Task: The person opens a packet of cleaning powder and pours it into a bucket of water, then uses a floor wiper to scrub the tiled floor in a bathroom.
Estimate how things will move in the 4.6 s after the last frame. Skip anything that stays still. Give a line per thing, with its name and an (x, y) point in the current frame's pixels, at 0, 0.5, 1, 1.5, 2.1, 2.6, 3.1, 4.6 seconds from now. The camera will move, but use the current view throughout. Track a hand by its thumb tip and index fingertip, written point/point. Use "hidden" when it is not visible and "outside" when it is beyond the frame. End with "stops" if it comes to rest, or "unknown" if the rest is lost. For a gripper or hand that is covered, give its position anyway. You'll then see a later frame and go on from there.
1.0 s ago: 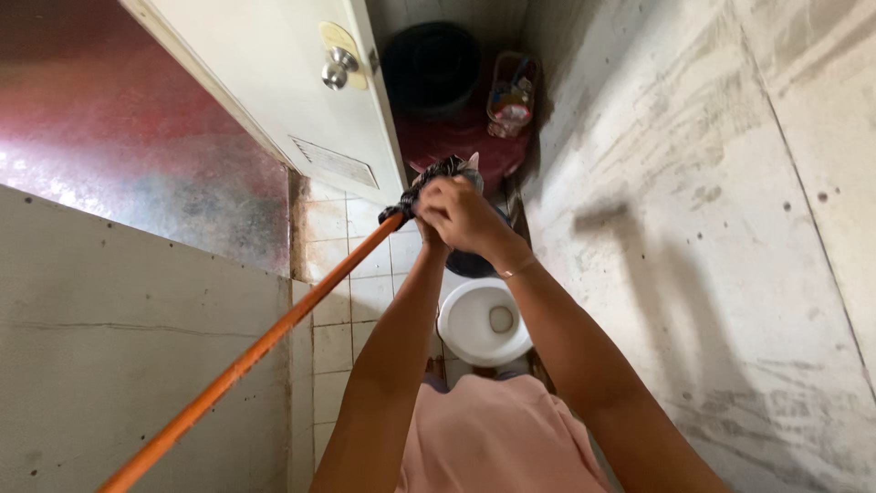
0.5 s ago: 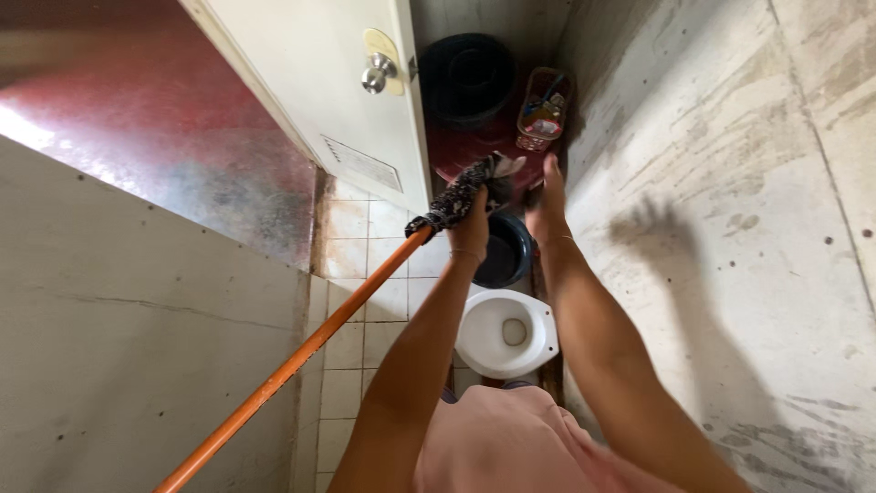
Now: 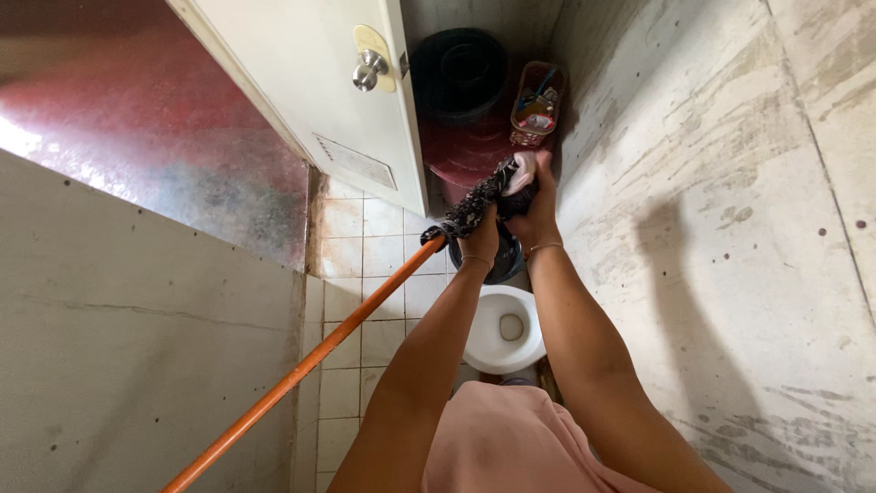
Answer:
orange-handled mop with cloth head: (359, 316) (377, 293) (329, 279) (300, 285) (255, 428) outside outside outside
left hand: (493, 201)/(492, 200) (527, 183)/(494, 143) (507, 167)/(493, 155) (493, 182)/(480, 169) (382, 237)/(364, 234) (257, 336)/(232, 336) (208, 446)/(184, 450) outside
right hand: (546, 155)/(512, 155) (529, 136)/(515, 134) (514, 128)/(521, 112) (502, 131)/(498, 137) (359, 203)/(362, 205) (234, 290)/(250, 297) (175, 412)/(191, 412) (294, 341)/(302, 349)

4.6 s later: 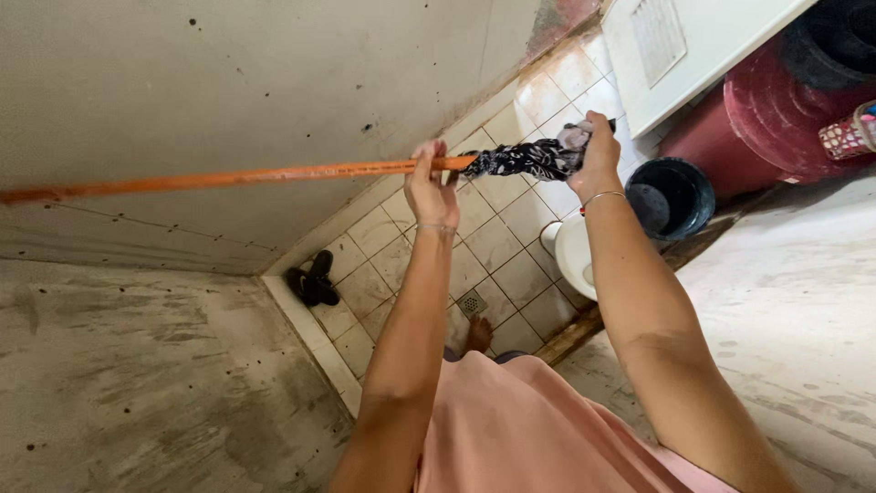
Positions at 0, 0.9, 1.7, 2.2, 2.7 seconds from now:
orange-handled mop with cloth head: (328, 171) (310, 252) (402, 238) (477, 259) (464, 290)
left hand: (433, 154)/(430, 146) (428, 207)/(435, 196) (333, 280)/(336, 258) (406, 348)/(411, 329) (432, 375)/(429, 346)
right hand: (591, 113)/(584, 126) (354, 257)/(315, 241) (466, 229)/(445, 214) (462, 273)/(474, 270) (443, 338)/(433, 338)

